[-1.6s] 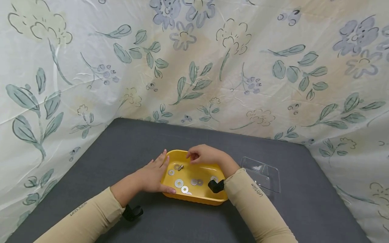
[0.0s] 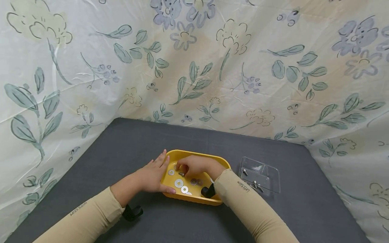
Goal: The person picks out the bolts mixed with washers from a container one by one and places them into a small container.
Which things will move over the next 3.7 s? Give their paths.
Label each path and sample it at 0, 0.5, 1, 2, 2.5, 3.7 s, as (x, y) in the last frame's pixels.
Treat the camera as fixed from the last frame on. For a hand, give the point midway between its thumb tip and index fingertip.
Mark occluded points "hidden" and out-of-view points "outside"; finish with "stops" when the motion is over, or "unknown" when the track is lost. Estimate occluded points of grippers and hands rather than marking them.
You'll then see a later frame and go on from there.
small silver bolt: (182, 174) (180, 178) (182, 179) (200, 160) (228, 157) hidden
right hand: (182, 174) (181, 179) (183, 178) (202, 162) (228, 158) unknown

